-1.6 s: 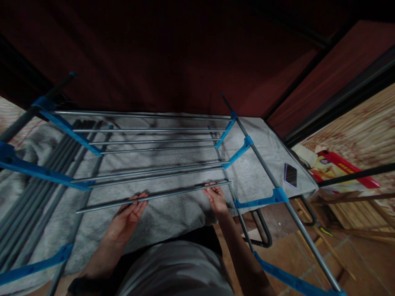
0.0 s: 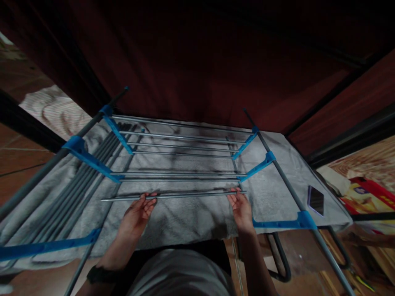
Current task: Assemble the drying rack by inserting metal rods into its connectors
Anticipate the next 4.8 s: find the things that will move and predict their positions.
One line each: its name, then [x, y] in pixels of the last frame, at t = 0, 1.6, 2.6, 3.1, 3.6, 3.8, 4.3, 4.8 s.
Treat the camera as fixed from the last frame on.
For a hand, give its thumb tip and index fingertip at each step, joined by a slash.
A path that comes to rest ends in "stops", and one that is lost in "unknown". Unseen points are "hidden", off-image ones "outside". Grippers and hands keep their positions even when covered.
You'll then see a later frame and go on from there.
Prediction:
left hand: [149, 197]/[148, 195] [123, 190]/[120, 201] [141, 192]/[138, 200] [159, 196]/[156, 198] [175, 195]/[170, 195] [176, 196]/[170, 198] [178, 196]/[172, 196] [168, 194]/[165, 197]

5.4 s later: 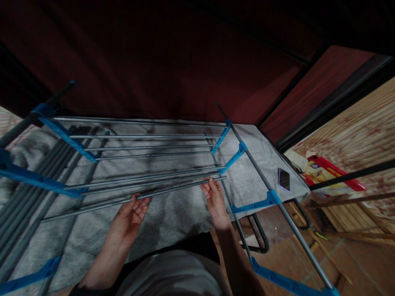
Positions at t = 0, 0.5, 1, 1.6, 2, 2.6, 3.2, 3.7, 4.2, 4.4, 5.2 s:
thin silver metal rod: [151, 194] [149, 195] [154, 195] [163, 195] [168, 193] [166, 194] [169, 192] [161, 195] [158, 194] [147, 193] [104, 151]
left hand: [137, 199]/[137, 198] [140, 198]/[135, 204] [144, 197]/[141, 201] [129, 199]/[126, 202] [93, 199]/[88, 201] [98, 200]/[80, 198] [106, 208]/[95, 204] [87, 211]/[72, 210] [72, 202]/[61, 211] [68, 194]/[65, 195] [141, 174]/[134, 155]
right hand: [211, 178]/[213, 182] [202, 184]/[206, 180] [202, 185]/[205, 182] [208, 187]/[210, 189] [215, 184]/[216, 186] [212, 186]/[213, 186] [215, 185]/[217, 183] [227, 181]/[230, 179] [226, 181]/[228, 178] [221, 183]/[224, 182] [175, 205]/[175, 202]

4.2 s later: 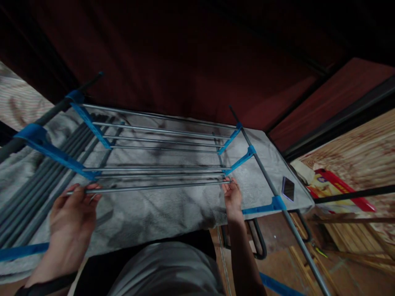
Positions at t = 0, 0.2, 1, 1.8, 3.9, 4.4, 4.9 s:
thin silver metal rod: [165, 186] [156, 183] [125, 138] [170, 178] [182, 190] stops
left hand: [90, 182]/[79, 189] [89, 174]/[85, 174] [159, 163]/[153, 145] [168, 183]/[171, 178] [140, 203]/[148, 196] [143, 200]/[148, 195] [145, 198]/[154, 194]
right hand: [230, 182]/[233, 180] [225, 184]/[229, 183] [180, 198]/[180, 196] [200, 182]/[202, 179] unknown

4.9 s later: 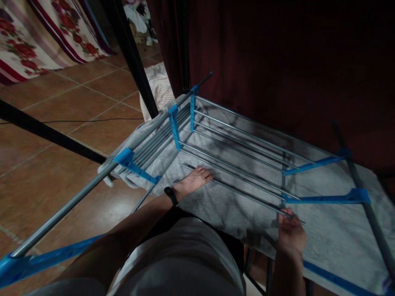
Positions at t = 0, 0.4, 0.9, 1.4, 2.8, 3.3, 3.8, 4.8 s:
thin silver metal rod: [235, 190] [235, 189] [225, 185] [220, 181] [225, 181] [223, 181] [224, 183] [221, 185]
left hand: [203, 179]/[210, 179] [204, 178]/[208, 178] [204, 177]/[205, 176] [205, 176]/[202, 175] [204, 179]/[204, 176] [206, 179]/[204, 176] [206, 180]/[208, 176] [206, 183]/[210, 179]

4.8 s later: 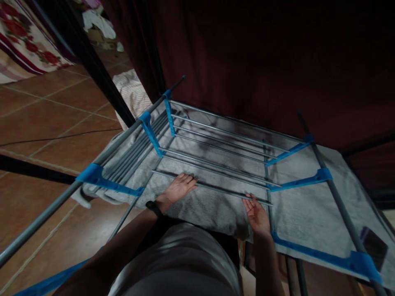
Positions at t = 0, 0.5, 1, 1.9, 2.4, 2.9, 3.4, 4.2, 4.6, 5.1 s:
right hand: [252, 199]/[253, 198] [252, 201]/[254, 199] [252, 203]/[254, 199] [251, 200]/[252, 198] [250, 199]/[251, 199] [249, 198]/[251, 198] [256, 196]/[255, 196] [256, 197]/[256, 197] [258, 196]/[258, 198] [272, 200]/[259, 199]

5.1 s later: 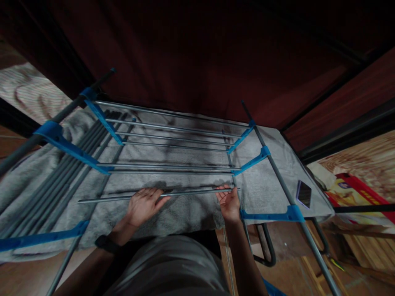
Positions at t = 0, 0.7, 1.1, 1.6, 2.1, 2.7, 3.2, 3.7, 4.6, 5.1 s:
thin silver metal rod: [168, 194] [175, 194] [182, 192] [183, 194] [185, 192] [184, 191] [185, 191] [183, 191] [170, 186] [172, 182]
left hand: [167, 197]/[161, 198] [170, 198]/[166, 198] [156, 195]/[160, 192] [140, 196]/[146, 193] [139, 196]/[144, 192] [145, 196]/[149, 192] [150, 196]/[152, 191] [154, 197]/[165, 193] [154, 193]/[159, 189] [160, 191]/[164, 184]
right hand: [236, 184]/[226, 187] [222, 187]/[221, 189] [227, 185]/[225, 189] [223, 191]/[223, 190] [224, 187]/[224, 192] [222, 190]/[224, 188] [224, 188]/[224, 190] [223, 189]/[224, 190] [231, 179]/[232, 180] [236, 165]/[237, 166]

